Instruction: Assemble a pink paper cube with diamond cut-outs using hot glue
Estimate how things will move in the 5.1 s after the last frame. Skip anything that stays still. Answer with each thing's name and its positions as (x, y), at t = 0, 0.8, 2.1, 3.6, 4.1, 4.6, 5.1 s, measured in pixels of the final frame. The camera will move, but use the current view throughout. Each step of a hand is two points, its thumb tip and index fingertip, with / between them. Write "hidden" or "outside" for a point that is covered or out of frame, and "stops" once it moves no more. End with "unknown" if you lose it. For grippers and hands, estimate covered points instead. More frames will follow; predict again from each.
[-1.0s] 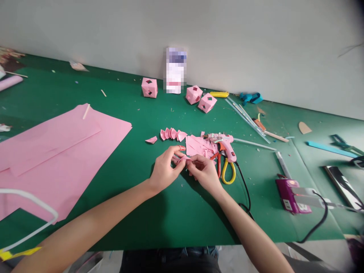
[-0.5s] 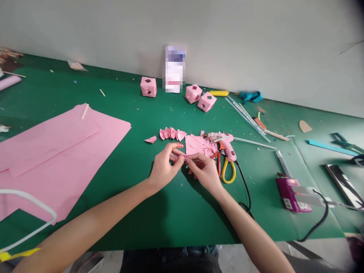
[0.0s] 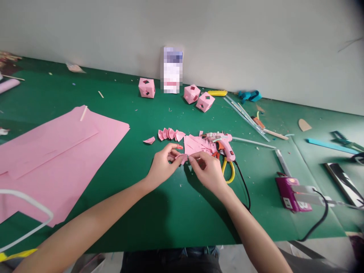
pink hot glue gun: (224, 141) (234, 135) (208, 145) (208, 144) (224, 138) stops
folded pink paper corner piece: (183, 159) (173, 148) (175, 150) (175, 149) (179, 152) (182, 159) (182, 159)
left hand: (184, 156)/(181, 150) (175, 147)/(168, 142) (178, 148)/(170, 143) (177, 148)/(169, 141) (179, 151)/(172, 143) (186, 158)/(178, 148) (184, 157)/(178, 151)
right hand: (191, 158)/(189, 160) (223, 146)/(235, 144) (203, 153)/(210, 155) (203, 154)/(211, 156) (218, 142)/(226, 144) (184, 160)/(183, 159) (183, 161)/(183, 160)

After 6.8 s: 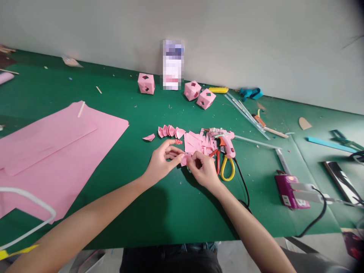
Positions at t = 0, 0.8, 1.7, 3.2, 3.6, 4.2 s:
right hand: (187, 159)/(193, 166) (186, 160)/(191, 167) (186, 162)/(193, 169) (184, 160)/(187, 166) (184, 158)/(184, 162) (185, 157)/(186, 162)

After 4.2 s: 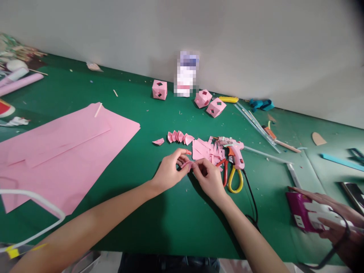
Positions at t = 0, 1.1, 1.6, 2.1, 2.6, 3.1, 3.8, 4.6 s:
pink hot glue gun: (235, 148) (235, 147) (237, 142) (224, 145) (220, 150) stops
folded pink paper corner piece: (189, 165) (186, 157) (182, 153) (182, 153) stops
left hand: (191, 164)/(190, 155) (186, 155)/(181, 148) (182, 150)/(176, 145) (184, 151)/(177, 147) stops
right hand: (193, 164)/(193, 169) (231, 152)/(245, 156) (236, 151)/(238, 157) (218, 154)/(225, 155) (211, 159)/(223, 157) (213, 160)/(222, 156) (214, 159)/(225, 154) (211, 160)/(220, 156)

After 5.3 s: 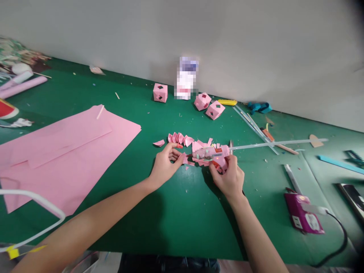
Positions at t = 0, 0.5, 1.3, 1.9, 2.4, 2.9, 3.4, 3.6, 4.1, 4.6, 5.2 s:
pink hot glue gun: (219, 153) (220, 154) (220, 151) (227, 146) (229, 149) stops
folded pink paper corner piece: (184, 159) (186, 158) (186, 158) (186, 158) (190, 165) stops
left hand: (185, 155)/(180, 148) (185, 157)/(180, 149) (185, 157)/(180, 149) (185, 156)/(181, 150) (191, 162)/(187, 155) (191, 164)/(187, 157) (191, 165)/(188, 158) (190, 167)/(189, 158) (191, 165)/(190, 156) (189, 163)/(189, 156) (192, 165)/(190, 153)
right hand: (212, 161)/(221, 156) (213, 161)/(222, 156) (213, 158)/(224, 155) (222, 152)/(230, 151) (196, 164)/(194, 165) (193, 166)/(190, 168) (190, 167)/(189, 169) (191, 166)/(192, 171) (194, 163)/(194, 171) (191, 165)/(190, 172) (191, 167)/(197, 175)

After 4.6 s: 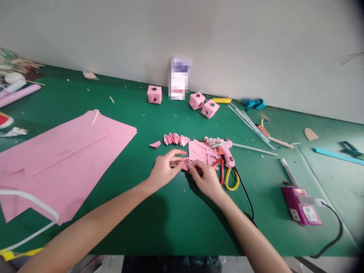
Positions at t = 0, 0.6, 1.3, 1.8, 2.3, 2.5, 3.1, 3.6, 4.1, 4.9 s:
folded pink paper corner piece: (186, 165) (187, 165) (187, 167) (188, 166) (186, 166) (185, 165) (186, 147) (186, 152) (180, 146) (178, 147)
folded pink paper corner piece: (155, 144) (155, 144) (155, 144) (155, 144) (155, 144) (155, 144) (157, 144) (159, 147) (166, 151) (184, 159)
left hand: (186, 162)/(185, 156) (188, 164)/(186, 153) (188, 164)/(186, 153) (186, 165)/(187, 157) (186, 162)/(182, 151) (184, 161)/(179, 150) (160, 150)/(161, 142) (159, 149)/(163, 144) (167, 154)/(170, 153) (177, 174)/(184, 177)
right hand: (187, 164)/(187, 171) (188, 166)/(194, 174) (187, 167)/(196, 177) (188, 168)/(195, 177) (187, 165)/(191, 176) (185, 164)/(185, 168) (190, 147)/(188, 156) (189, 152)/(191, 160) (187, 142)/(188, 153) (182, 159)/(183, 157)

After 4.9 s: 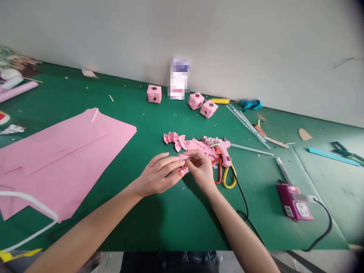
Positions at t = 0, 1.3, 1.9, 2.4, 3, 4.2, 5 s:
folded pink paper corner piece: (184, 158) (179, 163) (180, 169) (180, 170) (181, 169) (178, 168) (178, 168)
left hand: (176, 172)/(183, 174) (179, 165)/(174, 150) (183, 170)/(175, 151) (184, 170)/(176, 152) (183, 170)/(179, 159) (182, 170)/(179, 156) (179, 167)/(179, 157)
right hand: (181, 158)/(182, 155) (185, 164)/(184, 168) (183, 168)/(182, 167) (182, 173)/(183, 170) (180, 173)/(184, 173) (180, 170)/(181, 171) (181, 172)/(184, 174)

